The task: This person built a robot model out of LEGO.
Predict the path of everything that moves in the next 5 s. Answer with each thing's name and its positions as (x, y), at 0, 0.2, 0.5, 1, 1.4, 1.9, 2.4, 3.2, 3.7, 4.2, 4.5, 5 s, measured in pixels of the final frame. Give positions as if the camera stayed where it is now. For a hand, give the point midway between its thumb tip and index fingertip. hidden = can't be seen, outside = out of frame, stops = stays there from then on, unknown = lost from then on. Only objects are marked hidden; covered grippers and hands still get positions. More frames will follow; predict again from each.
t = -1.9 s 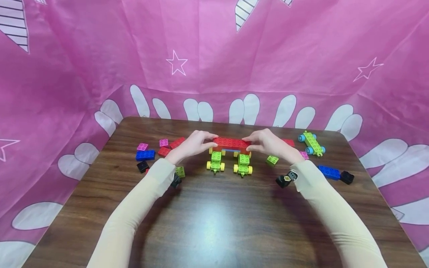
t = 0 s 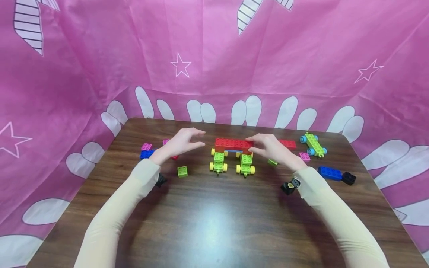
black square LEGO brick: (147, 166) (147, 166) (147, 166) (147, 166) (144, 164) (144, 163) (150, 150) (198, 137) (211, 136) (214, 138) stops
left hand: (208, 139) (193, 141) (168, 147) (148, 161) (144, 163) (144, 165) (151, 151) (200, 137) (214, 136) (217, 138) stops

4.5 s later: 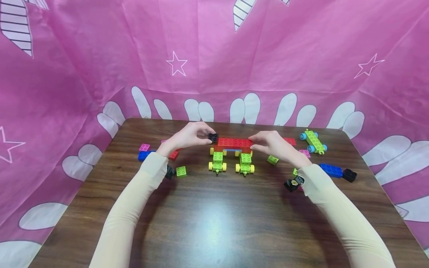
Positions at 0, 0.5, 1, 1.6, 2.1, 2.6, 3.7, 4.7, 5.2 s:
right hand: (255, 144) (254, 144) (254, 144) (254, 144) (254, 144) (254, 145) (304, 145) (359, 169) (358, 175)

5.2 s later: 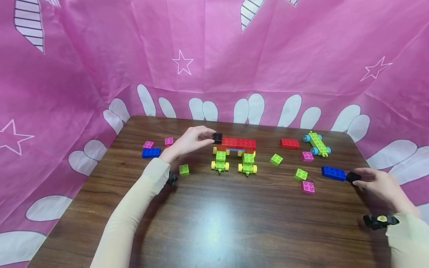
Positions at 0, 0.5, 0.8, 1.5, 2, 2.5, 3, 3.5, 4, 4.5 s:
black square LEGO brick: (353, 177) (346, 165) (329, 157) (297, 150) (280, 144) (269, 140) (266, 139) (263, 139) (260, 139) (257, 140)
right hand: (363, 178) (354, 165) (338, 157) (305, 151) (288, 144) (276, 141) (272, 139) (269, 139) (265, 140) (263, 141)

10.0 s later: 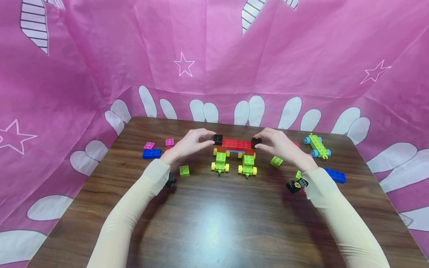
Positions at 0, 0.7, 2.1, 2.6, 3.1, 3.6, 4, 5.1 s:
lime green square LEGO brick: (184, 170) (184, 170) (184, 170) (185, 170) (190, 168) (191, 166) (193, 156) (217, 131)
left hand: (219, 139) (219, 140) (205, 151) (193, 171) (196, 169) (196, 168) (197, 158) (221, 132)

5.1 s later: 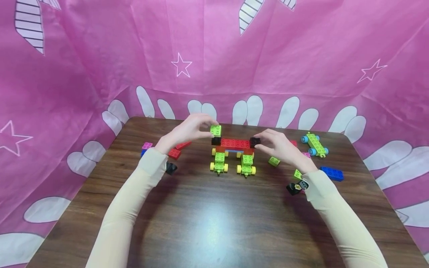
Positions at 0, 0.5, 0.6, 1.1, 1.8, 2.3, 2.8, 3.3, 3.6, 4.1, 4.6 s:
lime green square LEGO brick: (216, 131) (230, 136) (231, 137) (232, 140) stops
left hand: (219, 131) (235, 137) (236, 138) stops

